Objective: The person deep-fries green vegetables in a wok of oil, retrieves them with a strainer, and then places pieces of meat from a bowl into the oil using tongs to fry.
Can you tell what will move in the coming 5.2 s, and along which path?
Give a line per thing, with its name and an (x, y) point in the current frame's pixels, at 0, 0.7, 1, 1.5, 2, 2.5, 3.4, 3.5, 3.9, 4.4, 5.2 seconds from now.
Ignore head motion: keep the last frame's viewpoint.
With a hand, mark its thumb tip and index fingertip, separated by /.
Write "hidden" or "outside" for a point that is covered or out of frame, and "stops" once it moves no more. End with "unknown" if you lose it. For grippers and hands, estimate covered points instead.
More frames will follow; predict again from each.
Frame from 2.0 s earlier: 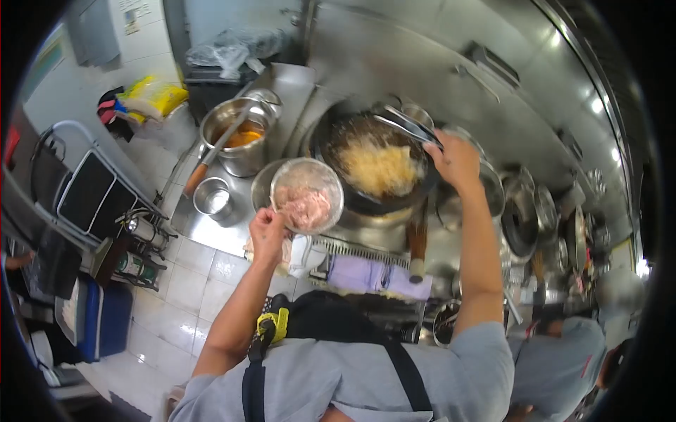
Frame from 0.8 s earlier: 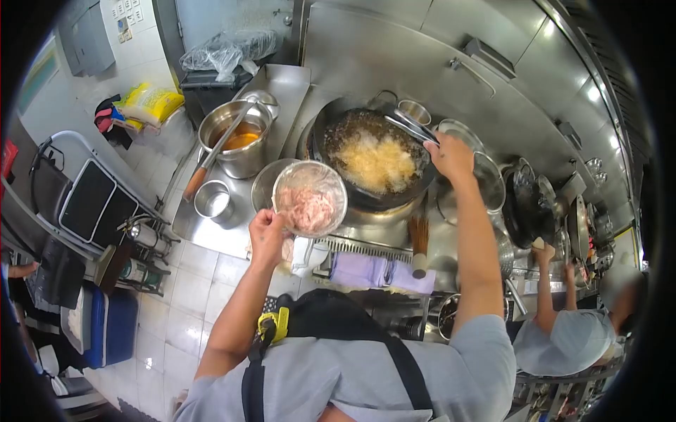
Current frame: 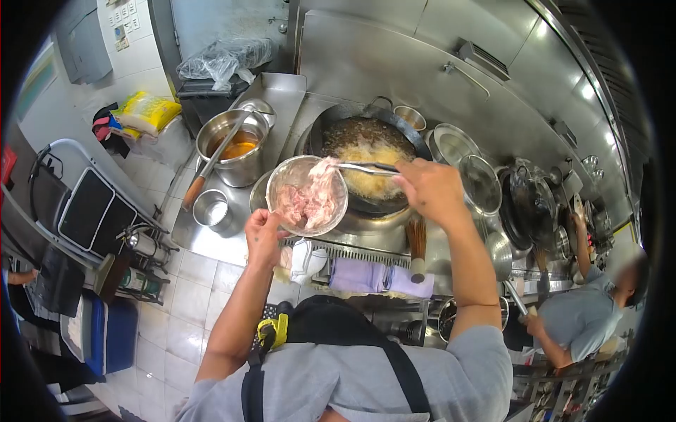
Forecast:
round plastic-wrapped metal bowl: (306, 195) (303, 171) (311, 178) (299, 190) (290, 195) (307, 190) (300, 187) (303, 188) (300, 193) (283, 201) (317, 183)
metal tongs with black grips: (372, 169) (357, 153) (353, 174) (371, 125) (347, 142) (363, 157) (363, 159) (355, 165) (352, 157) (379, 139) (367, 182)
left hand: (278, 210)/(275, 217) (279, 186)/(277, 191) (283, 193)/(279, 199) (273, 206)/(271, 211) (265, 211)/(266, 216) (281, 204)/(277, 214) (275, 204)/(270, 212) (279, 205)/(275, 213) (274, 211)/(271, 222) (262, 217)/(259, 226) (288, 198)/(284, 206)
right hand: (398, 181)/(402, 170) (375, 167)/(379, 157) (373, 188)/(381, 174) (398, 137)/(403, 137) (363, 155)/(370, 145) (390, 167)/(396, 160) (384, 172)/(391, 163) (378, 177)/(384, 167) (378, 164)/(382, 156) (392, 142)/(398, 140) (395, 191)/(401, 183)

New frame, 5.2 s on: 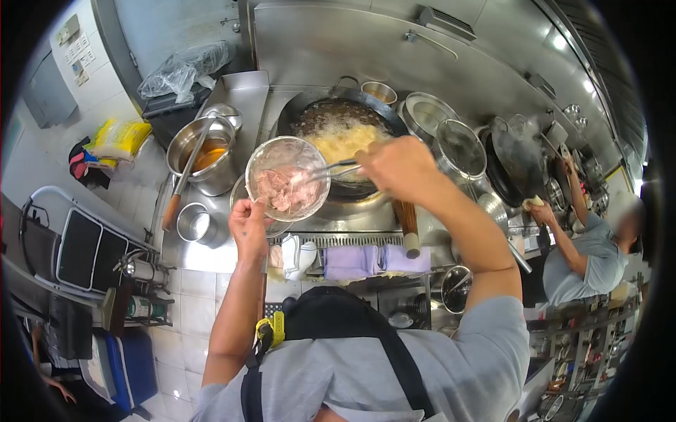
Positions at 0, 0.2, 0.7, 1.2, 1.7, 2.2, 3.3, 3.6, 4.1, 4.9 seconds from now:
round plastic-wrapped metal bowl: (287, 178) (281, 185) (281, 191) (295, 189) (290, 192) (317, 192) (312, 190) (305, 190) (319, 184) (297, 185)
metal tongs with black grips: (336, 169) (351, 125) (330, 136) (345, 150) (396, 160) (345, 164) (367, 166) (402, 165) (353, 187) (375, 151)
left hand: (261, 199)/(259, 208) (256, 203)/(255, 212) (257, 211)/(255, 219) (268, 205)/(266, 214) (263, 209)/(261, 217) (284, 206)/(281, 215) (289, 208)/(285, 218) (282, 208)/(279, 218) (294, 204)/(291, 214) (274, 208)/(271, 217)
right hand: (367, 172)/(373, 163) (380, 133)/(386, 127) (356, 146)/(362, 133) (374, 159)/(379, 151) (407, 165)/(414, 161) (370, 180)/(375, 165) (389, 177)/(393, 170) (412, 171)/(421, 167) (376, 196)/(385, 191) (390, 167)/(395, 155)

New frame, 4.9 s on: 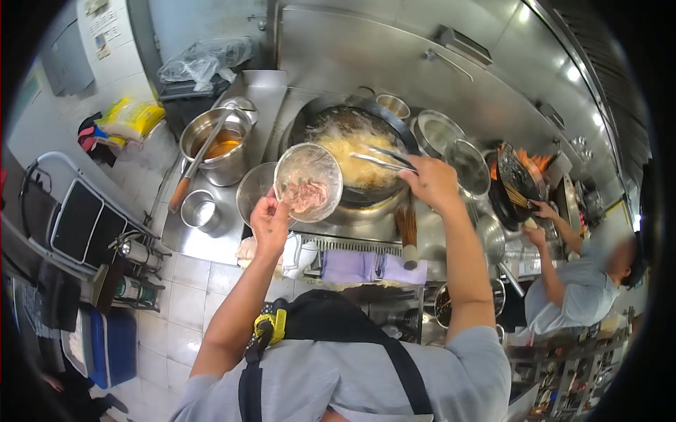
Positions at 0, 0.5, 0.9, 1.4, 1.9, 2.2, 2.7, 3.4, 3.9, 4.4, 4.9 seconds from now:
round plastic-wrapped metal bowl: (308, 183) (311, 173) (284, 174) (273, 179) (290, 156) (293, 161) (272, 171) (279, 158) (252, 180) (291, 201) (400, 326)
metal tongs with black grips: (388, 159) (385, 157) (397, 109) (385, 52) (351, 175) (362, 162) (344, 130) (310, 165) (316, 132) (368, 186) (450, 352)
left hand: (284, 202)/(280, 211) (285, 193)/(282, 204) (263, 198)/(261, 209) (251, 202)/(250, 212) (269, 184)/(267, 193) (270, 185)/(268, 195) (260, 195)/(262, 206) (264, 184)/(263, 194) (239, 201)/(239, 209) (261, 217)/(257, 222) (370, 308)/(363, 309)
right hand: (400, 175)/(406, 165) (406, 169)/(412, 166) (412, 120)/(415, 120) (409, 65)/(418, 54) (387, 186)/(391, 172) (393, 177)/(400, 155) (367, 136)/(377, 132) (334, 172)/(342, 162) (335, 137)/(345, 136) (377, 212)/(375, 221) (443, 371)/(437, 356)

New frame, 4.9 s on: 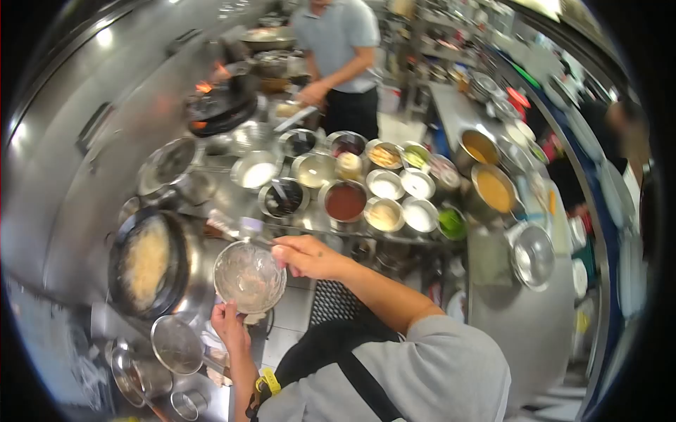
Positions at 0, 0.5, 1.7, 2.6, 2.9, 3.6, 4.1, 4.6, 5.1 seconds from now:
round plastic-wrapped metal bowl: (249, 276) (446, 272) (524, 315) (524, 315) (524, 315) hidden hidden hidden hidden
metal tongs with black grips: (259, 241) (457, 238) (453, 243) (419, 253) (388, 260) (216, 363) outside (209, 421) (185, 329)
long ladle with wooden handle: (137, 385) (137, 385) (137, 385) (137, 385) (137, 385) (137, 385) (135, 387) (94, 327) (156, 199)
left hand: (231, 300)/(231, 307) (425, 275)/(421, 277) (441, 271)/(445, 269) (392, 274)/(399, 269) (379, 275)/(384, 267) (210, 364)/(212, 362) outside outside/(203, 419) (178, 329)/(180, 329)
right hand: (276, 250)/(269, 250) (471, 267)/(461, 279) (462, 267)/(451, 260) (434, 273)/(423, 262) (405, 286)/(403, 264) (225, 349)/(213, 330) (150, 421)/(162, 416) (113, 356)/(113, 357) (178, 216)/(181, 212)

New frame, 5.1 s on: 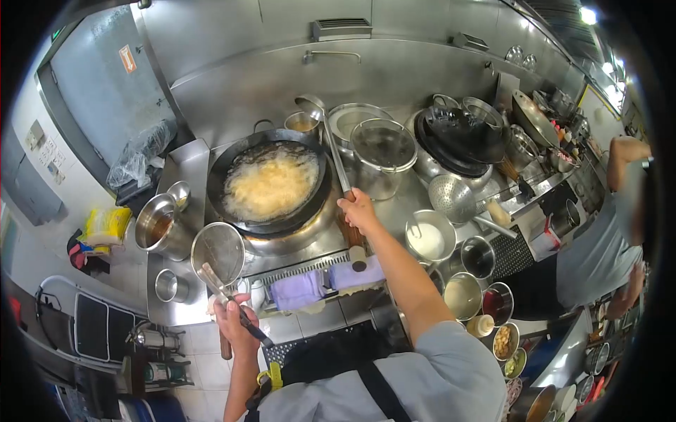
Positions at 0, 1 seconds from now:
long ladle with wooden handle: (336, 156) (353, 141)
left hand: (229, 302)/(231, 296) (245, 295)/(242, 283)
right hand: (339, 203)/(345, 203) (344, 162)/(346, 165)

